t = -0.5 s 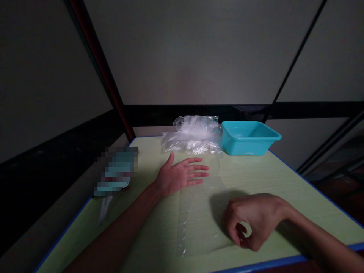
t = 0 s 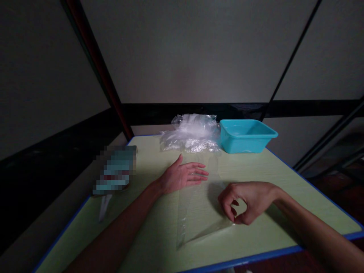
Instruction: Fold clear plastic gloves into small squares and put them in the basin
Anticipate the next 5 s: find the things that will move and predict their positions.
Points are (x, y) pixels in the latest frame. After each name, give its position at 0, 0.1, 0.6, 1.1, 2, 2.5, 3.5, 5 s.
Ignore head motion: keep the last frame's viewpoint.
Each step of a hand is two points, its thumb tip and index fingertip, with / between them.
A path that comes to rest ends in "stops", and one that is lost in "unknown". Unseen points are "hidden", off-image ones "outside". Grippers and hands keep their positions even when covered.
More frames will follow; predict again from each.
clear plastic glove: (199, 197) (199, 196) (199, 194) (198, 196) (198, 194) (199, 183) (200, 181) (201, 181)
left hand: (183, 154)/(205, 167) (183, 155)/(205, 168) (184, 155)/(206, 174) (185, 155)/(206, 173) (185, 156)/(206, 173) (186, 156)/(206, 174) (180, 170)/(177, 176) (183, 178)/(183, 168)
right hand: (241, 223)/(236, 228) (239, 218)/(233, 223) (224, 200)/(225, 200) (220, 199)/(219, 196) (218, 200)/(205, 199) (218, 181)/(207, 178) (219, 174)/(209, 170) (218, 171)/(210, 164)

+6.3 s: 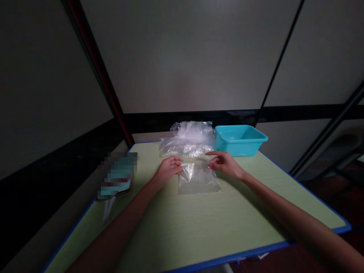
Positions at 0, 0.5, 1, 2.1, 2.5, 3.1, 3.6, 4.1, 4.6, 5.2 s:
left hand: (185, 168)/(183, 162) (184, 163)/(182, 158) (180, 163)/(180, 156) (181, 161)/(177, 156) (177, 162)/(176, 156) (193, 173)/(193, 163) (179, 162)/(180, 158) (173, 159)/(172, 156) (175, 159)/(172, 157) (184, 160)/(180, 155)
right hand: (209, 167)/(205, 156) (207, 162)/(204, 153) (207, 159)/(206, 151) (211, 159)/(208, 150) (211, 157)/(208, 151) (195, 174)/(194, 162) stops

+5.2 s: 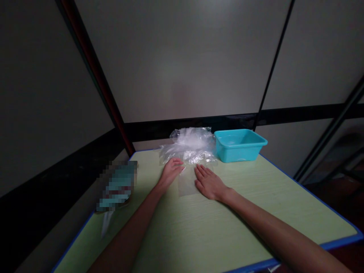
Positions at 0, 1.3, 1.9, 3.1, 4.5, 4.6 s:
left hand: (184, 167)/(180, 162) (177, 174)/(181, 165) (190, 182)/(186, 171) (183, 199)/(187, 192) (184, 196)/(186, 192) (185, 196)/(186, 191)

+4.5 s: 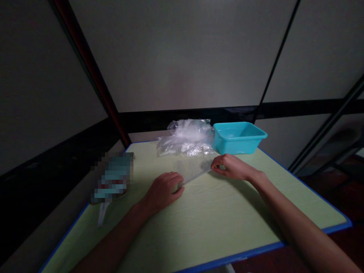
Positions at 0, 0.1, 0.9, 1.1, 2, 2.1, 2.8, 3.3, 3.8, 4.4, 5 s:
clear plastic glove: (193, 168) (193, 168) (194, 164) (194, 164) (193, 180) (192, 184) (191, 205) (191, 191) (191, 192) (192, 193) (193, 194)
left hand: (181, 188)/(183, 184) (182, 187)/(184, 183) (175, 170)/(176, 172) (175, 168)/(175, 171) (168, 168)/(168, 171) (167, 169)/(167, 171) (165, 169)/(161, 171) (175, 175)/(171, 176) (174, 174)/(171, 171) (177, 187)/(180, 186) (179, 203)/(183, 195)
right hand: (216, 170)/(212, 172) (216, 169)/(212, 172) (214, 159)/(212, 162) (213, 158)/(212, 161) (219, 161)/(216, 163) (221, 161)/(217, 163) (229, 168)/(224, 159) (207, 172)/(205, 167) (206, 171)/(205, 167) (209, 176)/(208, 169) (210, 181)/(208, 172)

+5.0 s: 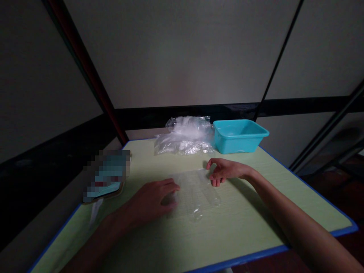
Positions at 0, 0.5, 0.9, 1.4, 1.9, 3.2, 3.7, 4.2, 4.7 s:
left hand: (176, 203)/(180, 194) (189, 192)/(194, 185) (197, 191)/(204, 173) (197, 184)/(204, 173) (198, 185)/(203, 186) (187, 165)/(191, 155) (181, 161)/(187, 154) stops
right hand: (209, 180)/(207, 171) (221, 192)/(220, 186) (225, 199)/(222, 194) (227, 202)/(222, 201) (226, 197)/(220, 203) (212, 172)/(210, 174) (206, 178)/(197, 176) (212, 166)/(204, 163) (211, 175)/(203, 177)

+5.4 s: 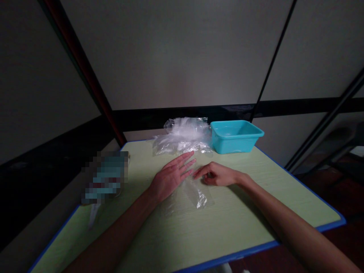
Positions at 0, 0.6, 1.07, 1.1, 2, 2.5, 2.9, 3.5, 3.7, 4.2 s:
left hand: (180, 164)/(190, 153) (169, 159)/(183, 143) (162, 156)/(182, 146) (163, 156)/(184, 147) (197, 193)/(201, 174) (190, 186)/(193, 169) (179, 186)/(182, 170) (182, 184)/(184, 167) (189, 188)/(192, 172) (197, 206)/(190, 174)
right hand: (207, 182)/(193, 182) (210, 196)/(188, 178) (208, 195)/(189, 184) (208, 195)/(189, 185) (211, 165)/(205, 165) (215, 166)/(200, 166) (198, 192)/(191, 168) (198, 177)/(192, 165) (193, 187)/(186, 172) (190, 199)/(188, 174)

